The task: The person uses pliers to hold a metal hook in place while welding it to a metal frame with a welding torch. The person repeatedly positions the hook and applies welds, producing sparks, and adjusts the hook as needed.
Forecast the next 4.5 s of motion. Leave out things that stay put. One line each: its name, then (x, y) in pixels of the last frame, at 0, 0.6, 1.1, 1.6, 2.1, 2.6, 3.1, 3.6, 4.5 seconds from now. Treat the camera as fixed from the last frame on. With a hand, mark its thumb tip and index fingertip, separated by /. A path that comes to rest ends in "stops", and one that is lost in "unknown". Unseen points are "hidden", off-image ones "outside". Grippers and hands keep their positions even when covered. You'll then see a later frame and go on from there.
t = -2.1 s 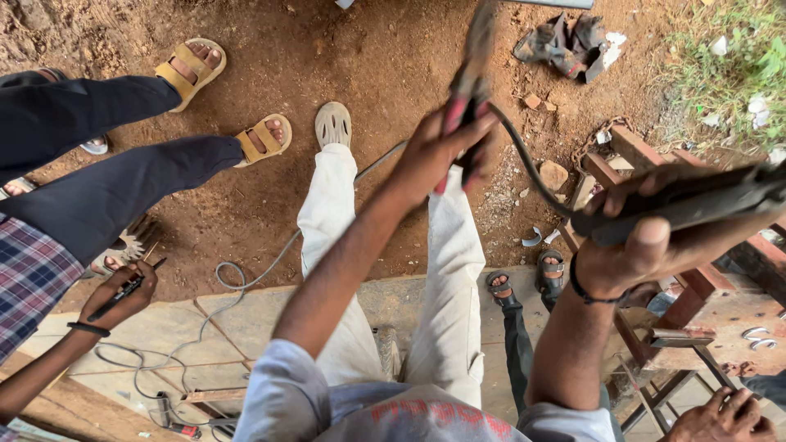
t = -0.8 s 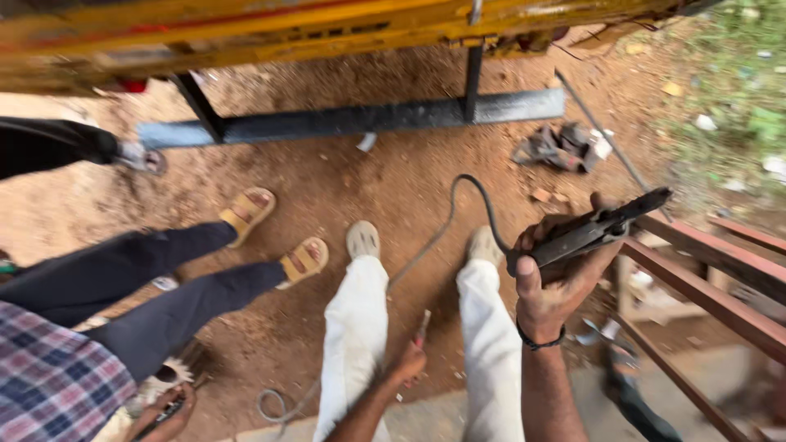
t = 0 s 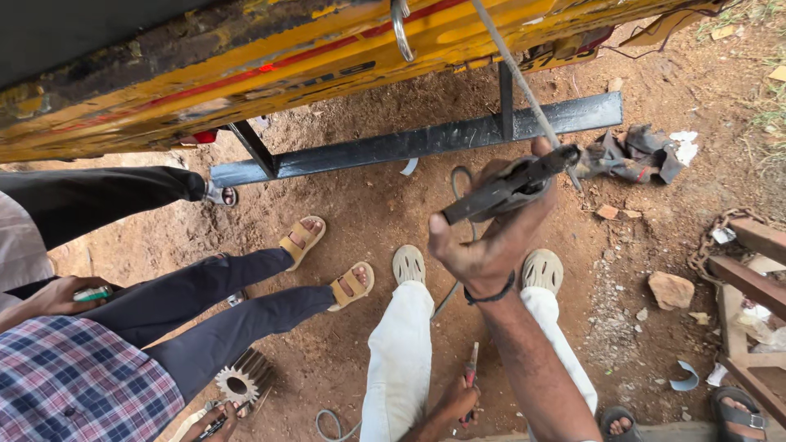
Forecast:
black welding electrode holder with rod: (510, 187) (499, 187) (490, 202) (490, 193) (490, 189) (490, 196) (496, 193) (493, 191) (486, 198)
right hand: (435, 225)/(542, 162) (429, 225)/(527, 154) (417, 220)/(515, 165) (422, 224)/(519, 159) (419, 221)/(516, 154) (418, 219)/(517, 158) (422, 224)/(518, 156) (420, 225)/(515, 155) (415, 228)/(509, 169)

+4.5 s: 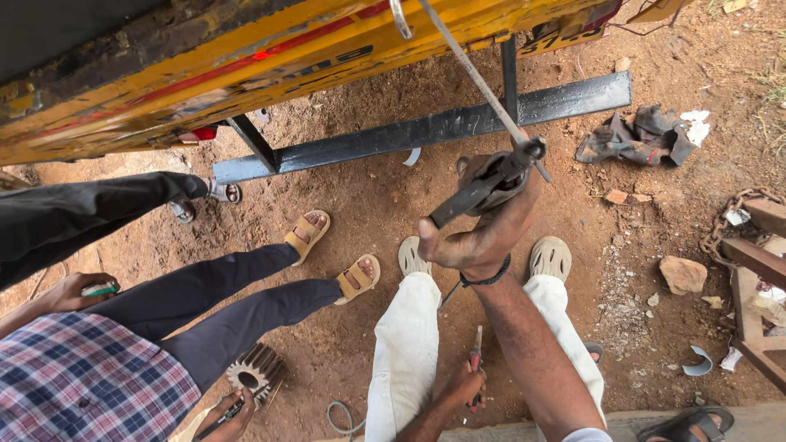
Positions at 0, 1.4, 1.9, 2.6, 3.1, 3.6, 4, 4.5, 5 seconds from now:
red-handled pliers: (475, 360) (486, 380) (481, 378) (479, 385) (486, 385) (487, 384) (479, 385) stops
black welding electrode holder with rod: (491, 184) (598, 129) (607, 132) (587, 128) (580, 124) (536, 151) (613, 115) (626, 124) (621, 123)
left hand: (493, 363)/(490, 367) (499, 376)/(501, 383) (496, 377)/(496, 381) (494, 381)/(494, 387) (503, 377)/(503, 383) (502, 378)/(502, 382) (498, 377)/(495, 382) (498, 378)/(497, 387) (499, 377)/(497, 377)
right hand: (419, 218)/(515, 153) (509, 221)/(668, 67) (504, 218)/(666, 65) (481, 214)/(649, 61) (483, 218)/(645, 73) (484, 220)/(584, 77) (526, 213)/(671, 72) (525, 204)/(684, 63) (501, 208)/(649, 65)

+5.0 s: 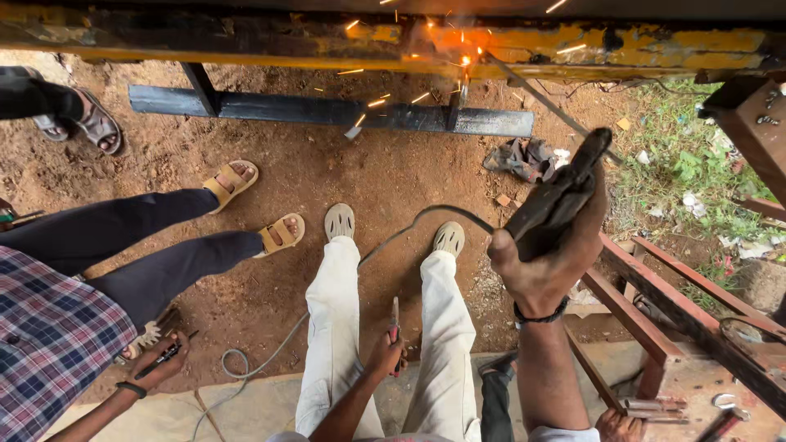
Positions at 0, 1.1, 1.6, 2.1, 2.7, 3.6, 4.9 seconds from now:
black welding electrode holder with rod: (560, 193) (555, 185) (553, 180) (554, 182) (523, 209) (543, 193) (540, 186)
right hand: (493, 226)/(576, 161) (500, 228)/(575, 158) (498, 227)/(570, 164) (500, 226)/(579, 162) (475, 228)/(539, 173) (484, 227)/(573, 166) (482, 227)/(569, 164)

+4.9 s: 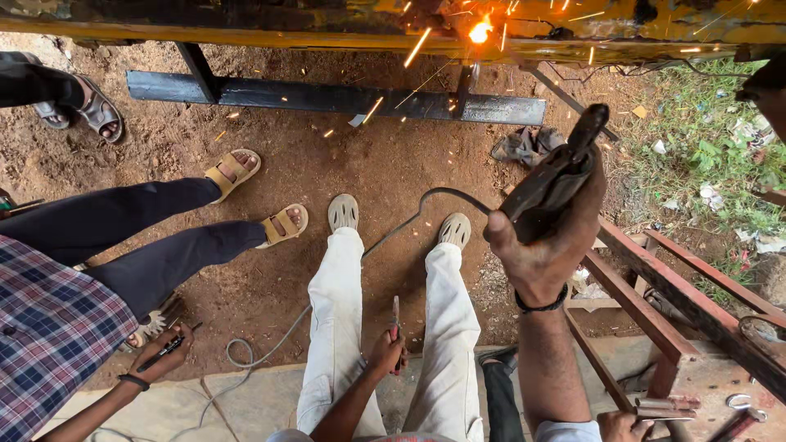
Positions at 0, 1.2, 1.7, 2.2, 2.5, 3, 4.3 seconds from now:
red-handled pliers: (395, 331) (396, 330) (394, 333) (363, 322) (343, 343) stops
black welding electrode holder with rod: (555, 176) (552, 174) (544, 178) (503, 200) (472, 180) (454, 168) (447, 168)
left hand: (413, 324)/(410, 326) (410, 325)/(408, 328) (411, 325)/(407, 324) (381, 319)/(379, 326) (364, 338)/(354, 353) stops
right hand: (491, 219)/(587, 151) (480, 214)/(581, 151) (487, 218)/(579, 150) (444, 224)/(516, 187) (419, 203)/(489, 168) (401, 192)/(466, 157) (399, 188)/(446, 165)

